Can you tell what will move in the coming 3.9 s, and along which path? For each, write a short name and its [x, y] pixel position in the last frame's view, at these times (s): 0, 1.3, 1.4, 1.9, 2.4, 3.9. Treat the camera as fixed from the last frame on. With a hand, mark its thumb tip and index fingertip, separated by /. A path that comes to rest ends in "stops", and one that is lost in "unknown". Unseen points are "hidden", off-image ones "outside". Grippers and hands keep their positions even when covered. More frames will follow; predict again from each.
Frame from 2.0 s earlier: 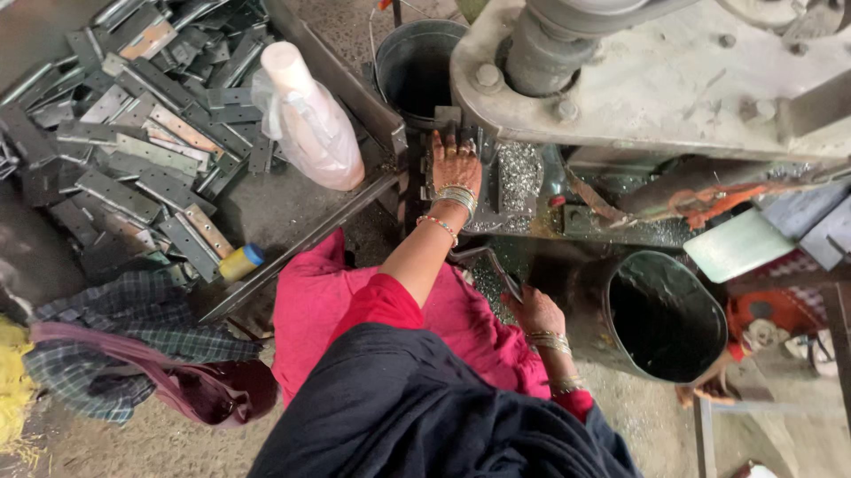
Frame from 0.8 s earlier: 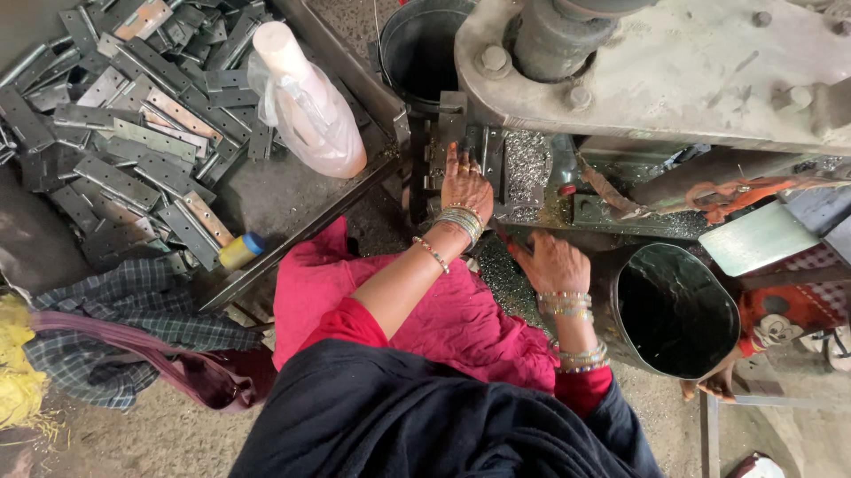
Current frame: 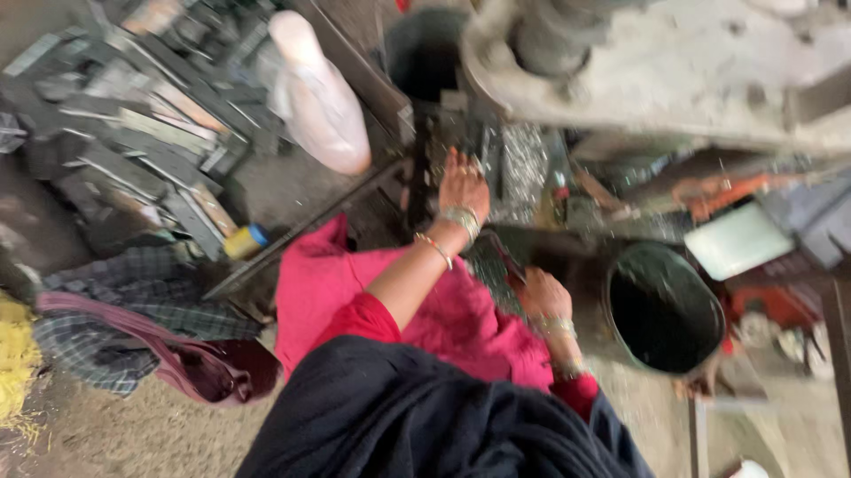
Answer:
bent metal lever handle: [508, 259] [512, 238] [510, 242] [505, 271] stops
steel hinge: [464, 149] [461, 177] [463, 185] [464, 171] [459, 168] [466, 132]
left hand: [482, 186]/[476, 169] [475, 220]/[472, 209] [478, 214]/[474, 197] [475, 201]/[475, 185] [471, 209]/[467, 196] [478, 152]/[472, 144]
right hand: [510, 277]/[526, 277] [524, 222]/[534, 227] [524, 222]/[533, 225] [500, 279]/[520, 287] [499, 286]/[518, 292] [506, 280]/[526, 281]

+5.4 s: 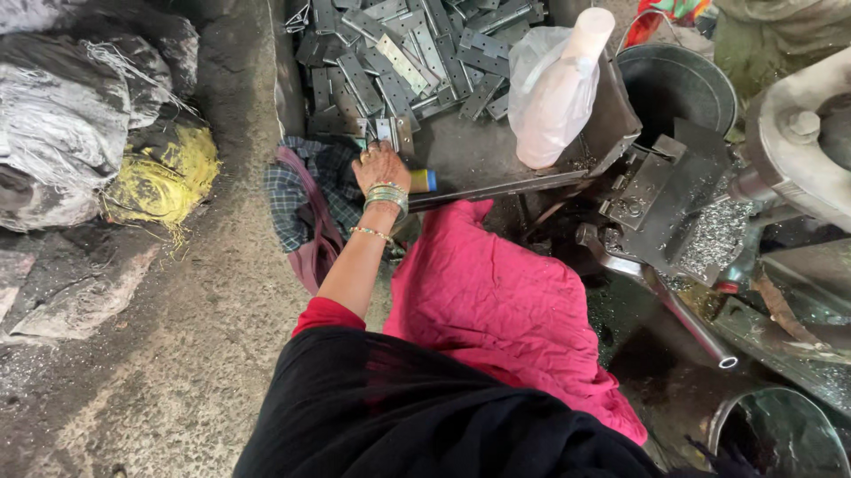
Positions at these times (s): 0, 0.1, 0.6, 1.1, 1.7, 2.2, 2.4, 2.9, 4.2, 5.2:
bent metal lever handle: [661, 292] [661, 292] [661, 292] [661, 292] [668, 295] [661, 311] [628, 328] [645, 314] [635, 307] [639, 311]
steel hinge: hidden hidden hidden [422, 95] [644, 221] [626, 228] [636, 221] [645, 208] [650, 191] [662, 185]
left hand: [392, 154]/[385, 146] [386, 157]/[380, 148] [423, 139]/[408, 125] [413, 124]/[417, 99] [622, 231]/[632, 228] [628, 263]/[631, 246] [629, 255]/[636, 234] [642, 250]/[638, 229] [646, 225]/[646, 214] [663, 210]/[656, 198]
right hand: [558, 269]/[564, 259] [548, 267]/[554, 258] [539, 266]/[548, 255] [615, 288]/[627, 271] [660, 315]/[688, 321] [646, 324]/[672, 320] [612, 346]/[629, 358] [635, 324]/[657, 340] [626, 329]/[646, 341] [631, 331]/[649, 343]

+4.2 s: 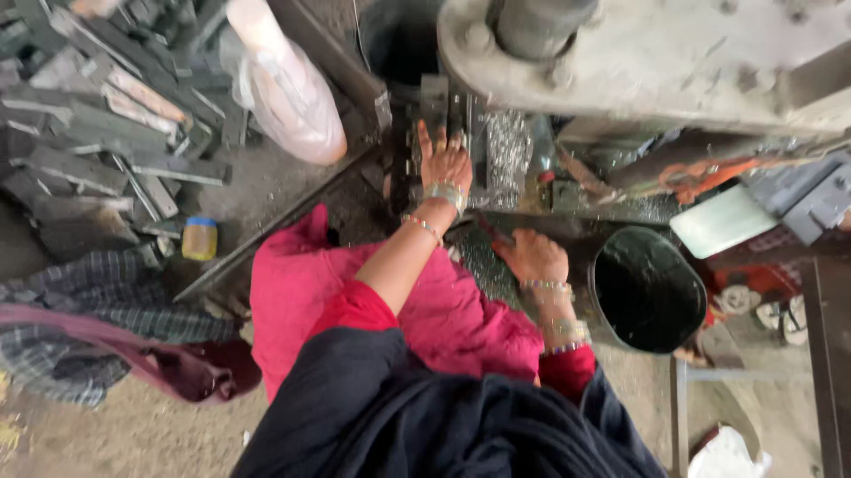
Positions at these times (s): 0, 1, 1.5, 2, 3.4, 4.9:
bent metal lever handle: [492, 234] [494, 236] [489, 263] [508, 254] [498, 223] [488, 232]
steel hinge: [448, 130] [454, 121] [450, 127] [466, 120] hidden hidden
left hand: [462, 161]/[459, 150] [465, 141]/[457, 133] [463, 138]/[455, 137] [467, 137]/[469, 118] [277, 144]/[270, 141] [253, 179]/[241, 159]
right hand: [499, 254]/[520, 253] [500, 255]/[520, 255] [493, 273]/[513, 279] [500, 272]/[519, 278] [525, 206]/[542, 209] [429, 257]/[427, 243]

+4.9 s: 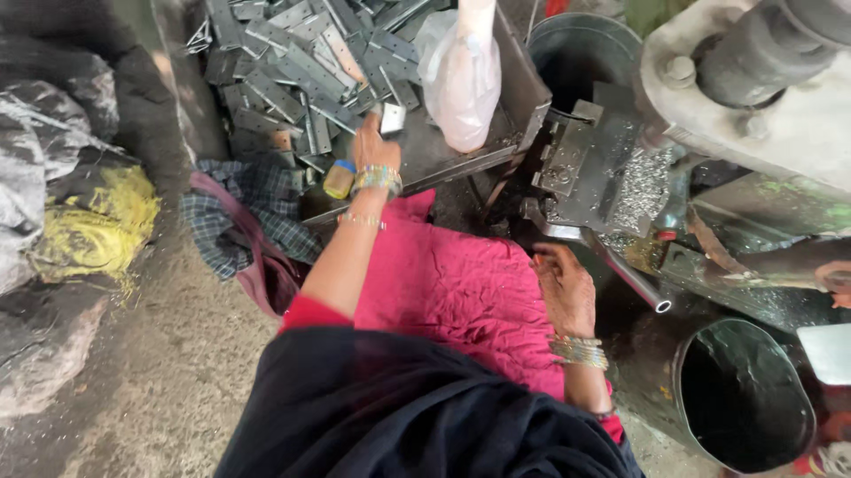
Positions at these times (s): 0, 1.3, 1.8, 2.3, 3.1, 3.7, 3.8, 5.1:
bent metal lever handle: [605, 252] [601, 266] [596, 269] [594, 266] [583, 282] [590, 268] [602, 276] [585, 276]
steel hinge: [391, 119] [571, 187] [583, 173] [582, 171] [586, 153] [581, 156] [575, 186] [573, 179]
left hand: [387, 134]/[384, 114] [576, 218]/[582, 193] [591, 209]/[586, 198] [591, 205]/[581, 193] [599, 183]/[598, 168] [588, 200]/[591, 173] [575, 221]/[589, 199] [578, 220]/[586, 193]
right hand: [535, 256]/[536, 243] [610, 287]/[625, 287] [598, 294]/[622, 305] [595, 287]/[618, 296] [578, 305]/[600, 314] [605, 283]/[623, 287] [619, 267]/[633, 273] [584, 295]/[599, 302]

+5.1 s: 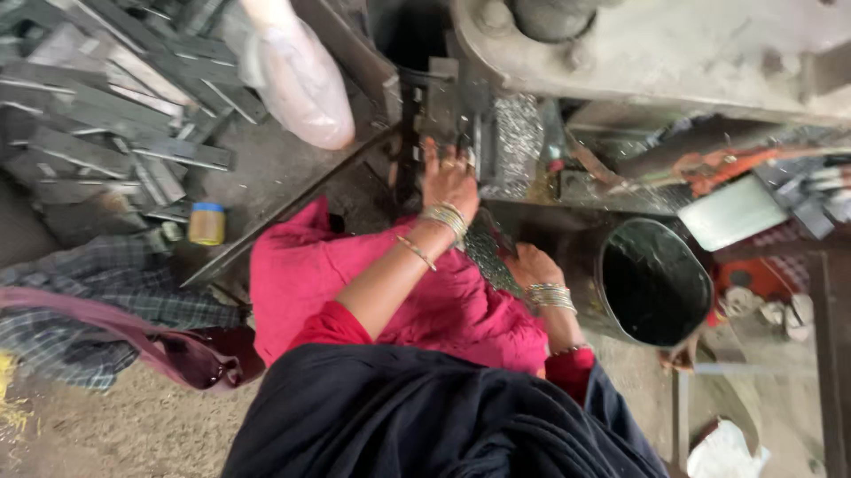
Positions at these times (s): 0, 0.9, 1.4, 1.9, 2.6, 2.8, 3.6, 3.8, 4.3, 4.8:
steel hinge: [453, 145] [454, 130] [459, 124] [462, 108] [458, 103] [459, 101] [457, 102] [455, 104] [447, 86] [453, 105]
left hand: [470, 183]/[470, 154] [472, 166]/[473, 148] [475, 150]/[471, 145] [481, 133]/[473, 126] [472, 133]/[466, 137] [473, 132]/[465, 125] [471, 133]/[464, 130] [470, 132]/[462, 126] [464, 122]/[455, 123] [471, 128]/[459, 117]
right hand: [501, 250]/[517, 251] [499, 265]/[521, 270] [499, 264]/[521, 266] [502, 263]/[523, 264] [494, 262]/[518, 264] [498, 257]/[522, 257] [501, 252]/[524, 247] [492, 257]/[514, 261] [495, 255]/[512, 258] [498, 251]/[514, 253]

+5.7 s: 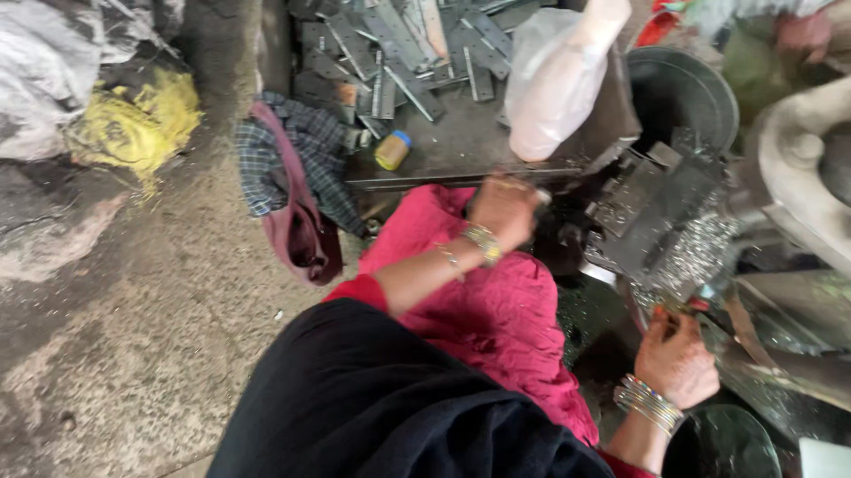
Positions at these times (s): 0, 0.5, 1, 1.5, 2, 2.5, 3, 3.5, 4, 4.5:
bent metal lever handle: [630, 300] [637, 289] [651, 291] [659, 310] [639, 320] [631, 317] [620, 332] [606, 331] [606, 333] [616, 319]
steel hinge: hidden [443, 76] [544, 189] [652, 250] [639, 227] [657, 219] [653, 221] [649, 220] [661, 208] [680, 174]
left hand: [522, 212]/[531, 200] [442, 100]/[441, 95] [514, 190]/[516, 156] [623, 262]/[656, 252] [628, 263]/[640, 245] [653, 252]/[647, 237] [650, 250]/[648, 233] [645, 254]/[644, 236] [663, 230]/[664, 215] [676, 212]/[670, 202]
right hand: [660, 312]/[674, 324] [671, 304]/[684, 320] [595, 247]/[595, 230] [676, 314]/[721, 308] [633, 341]/[648, 348] [622, 341]/[637, 358] [614, 340]/[627, 357] [595, 346]/[604, 363] [597, 343]/[606, 359] [603, 338]/[615, 357]

